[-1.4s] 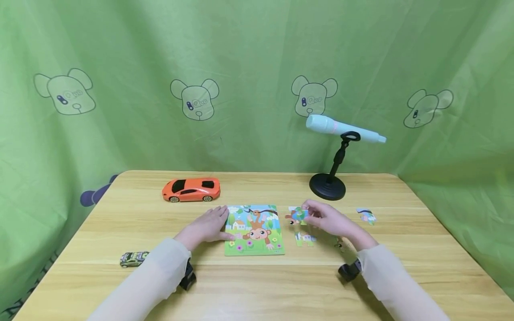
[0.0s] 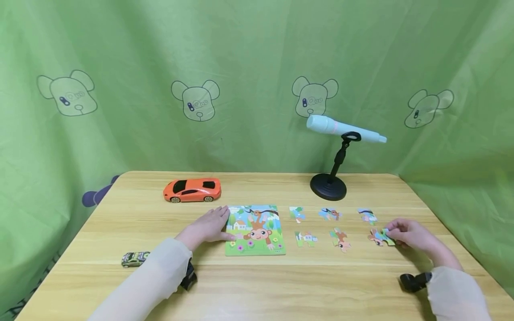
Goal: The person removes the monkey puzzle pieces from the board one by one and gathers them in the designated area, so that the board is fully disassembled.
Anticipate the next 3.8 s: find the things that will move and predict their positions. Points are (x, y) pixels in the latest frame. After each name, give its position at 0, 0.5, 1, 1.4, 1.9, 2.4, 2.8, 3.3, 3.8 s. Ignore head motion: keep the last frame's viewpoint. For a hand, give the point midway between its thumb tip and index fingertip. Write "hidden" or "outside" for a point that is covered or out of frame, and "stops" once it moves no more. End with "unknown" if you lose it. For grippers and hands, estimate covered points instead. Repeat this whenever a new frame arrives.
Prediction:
right hand: (396, 231) (395, 228) (376, 214) (342, 212) (295, 222) (260, 236) (254, 238) stops

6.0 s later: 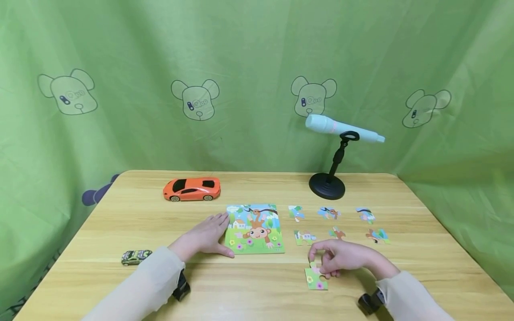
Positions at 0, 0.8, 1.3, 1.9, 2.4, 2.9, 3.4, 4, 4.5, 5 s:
right hand: (327, 265) (304, 244) (274, 237) (271, 238) (272, 237) (273, 233) (273, 233) (279, 231) stops

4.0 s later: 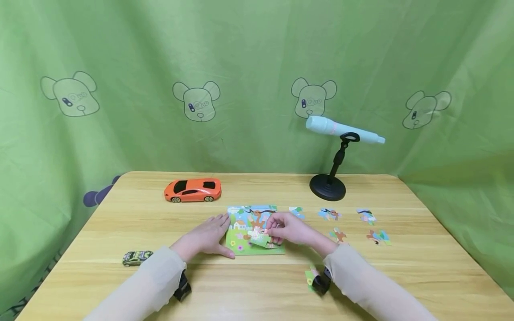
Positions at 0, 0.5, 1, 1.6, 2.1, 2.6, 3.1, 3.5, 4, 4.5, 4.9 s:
green edge puzzle piece with pink flower: (259, 238) (258, 240) (259, 239) (297, 236) (346, 269) (354, 280) stops
right hand: (280, 231) (278, 233) (280, 231) (318, 230) (364, 258) (371, 268) (370, 265) (341, 245) (298, 235) (283, 236) (281, 234)

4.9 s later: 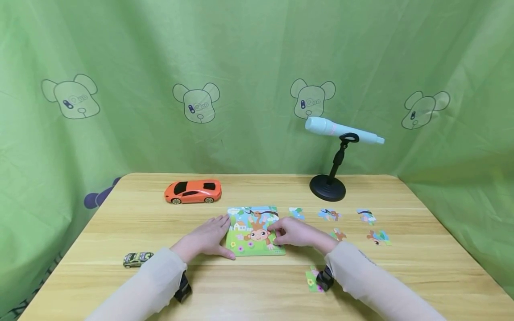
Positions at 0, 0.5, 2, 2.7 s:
green corner puzzle piece with yellow flower: (275, 245) (274, 244) (306, 234) (381, 254)
right hand: (282, 234) (284, 232) (320, 221) (389, 238)

